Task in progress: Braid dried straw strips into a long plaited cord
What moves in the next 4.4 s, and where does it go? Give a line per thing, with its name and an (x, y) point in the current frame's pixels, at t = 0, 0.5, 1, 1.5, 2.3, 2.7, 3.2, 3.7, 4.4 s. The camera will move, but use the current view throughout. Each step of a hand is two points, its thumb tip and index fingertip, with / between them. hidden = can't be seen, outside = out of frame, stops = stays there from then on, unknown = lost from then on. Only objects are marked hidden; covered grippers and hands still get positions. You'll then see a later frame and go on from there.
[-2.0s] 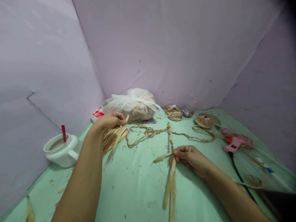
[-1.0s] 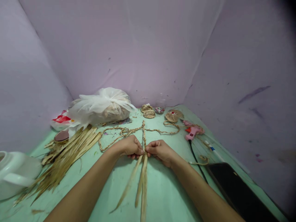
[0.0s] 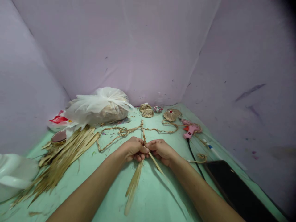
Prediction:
dried straw strip: (134, 185) (131, 182) (128, 180) (129, 182) (128, 182) (128, 181) hidden hidden hidden
left hand: (149, 152)/(149, 150) (148, 150)/(147, 151) (150, 149)/(145, 152) (147, 152)/(144, 154) (145, 153)/(142, 154) (144, 152)/(142, 154) (139, 153)/(139, 157) unknown
right hand: (145, 148)/(146, 148) (145, 146)/(148, 149) (147, 148)/(149, 152) (148, 149)/(146, 153) (145, 161)/(144, 162) (144, 151)/(143, 152) (145, 150)/(145, 153) (146, 152)/(147, 150) (146, 150)/(146, 151)

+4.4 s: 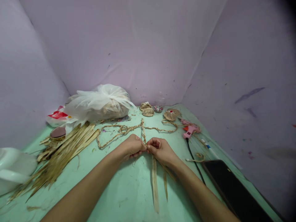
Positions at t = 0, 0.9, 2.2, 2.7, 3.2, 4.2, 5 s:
dried straw strip: hidden hidden hidden hidden hidden (81, 135) (64, 92)
left hand: (144, 151)/(144, 151) (143, 150)/(142, 149) (95, 122)/(94, 125) (92, 137)/(94, 136) unknown
right hand: (147, 147)/(147, 149) (145, 151)/(147, 155) stops

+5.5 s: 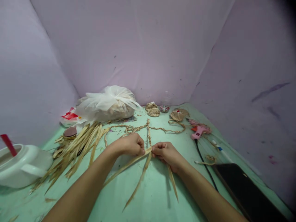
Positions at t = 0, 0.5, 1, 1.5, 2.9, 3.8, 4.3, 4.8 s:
dried straw strip: (127, 166) (126, 171) (158, 184) (173, 183) hidden hidden hidden hidden
left hand: (140, 152)/(139, 154) (146, 153)/(145, 155) (152, 154)/(151, 156) (155, 154)/(154, 152) (151, 152)/(147, 151) (149, 155)/(147, 156) (144, 155)/(144, 158) unknown
right hand: (150, 149)/(152, 154) (150, 149)/(152, 154) (152, 151)/(152, 152) (151, 149)/(152, 150) (152, 162)/(149, 160) (150, 155)/(149, 155) (150, 152)/(150, 156) (152, 154)/(151, 153)

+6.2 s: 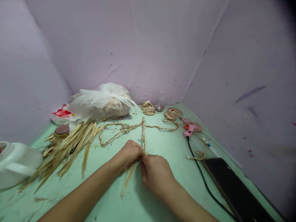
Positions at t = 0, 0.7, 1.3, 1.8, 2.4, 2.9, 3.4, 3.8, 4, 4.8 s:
left hand: (143, 155)/(142, 155) (143, 155)/(140, 155) (141, 157)/(138, 162) unknown
right hand: (145, 166)/(143, 166) (144, 152)/(144, 154) (143, 152)/(144, 155) (143, 150)/(146, 154) (144, 149)/(147, 154) (148, 154)/(147, 158) (143, 167)/(140, 163) (142, 151)/(143, 154) (142, 153)/(144, 157) (146, 155)/(146, 155)

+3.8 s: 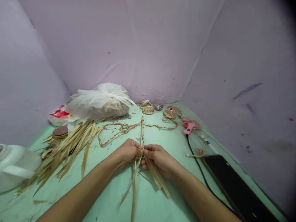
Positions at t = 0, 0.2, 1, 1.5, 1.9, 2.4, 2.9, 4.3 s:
left hand: (143, 154)/(141, 156) (142, 155)/(142, 158) (156, 171)/(154, 172) (147, 155)/(145, 160) (143, 158)/(141, 159) (146, 158)/(144, 158) (143, 159)/(140, 158) (146, 157)/(145, 162)
right hand: (142, 151)/(142, 153) (142, 152)/(144, 157) (146, 154)/(146, 154) (146, 154)/(146, 154) (151, 155)/(149, 158) (149, 171)/(145, 169) (144, 153)/(145, 156) (143, 158)/(143, 157)

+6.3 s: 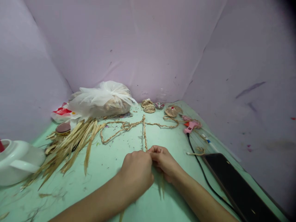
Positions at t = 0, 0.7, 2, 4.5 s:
right hand: (148, 156)/(149, 155) (149, 158)/(148, 157) (146, 157)/(148, 159) (147, 163)/(145, 162)

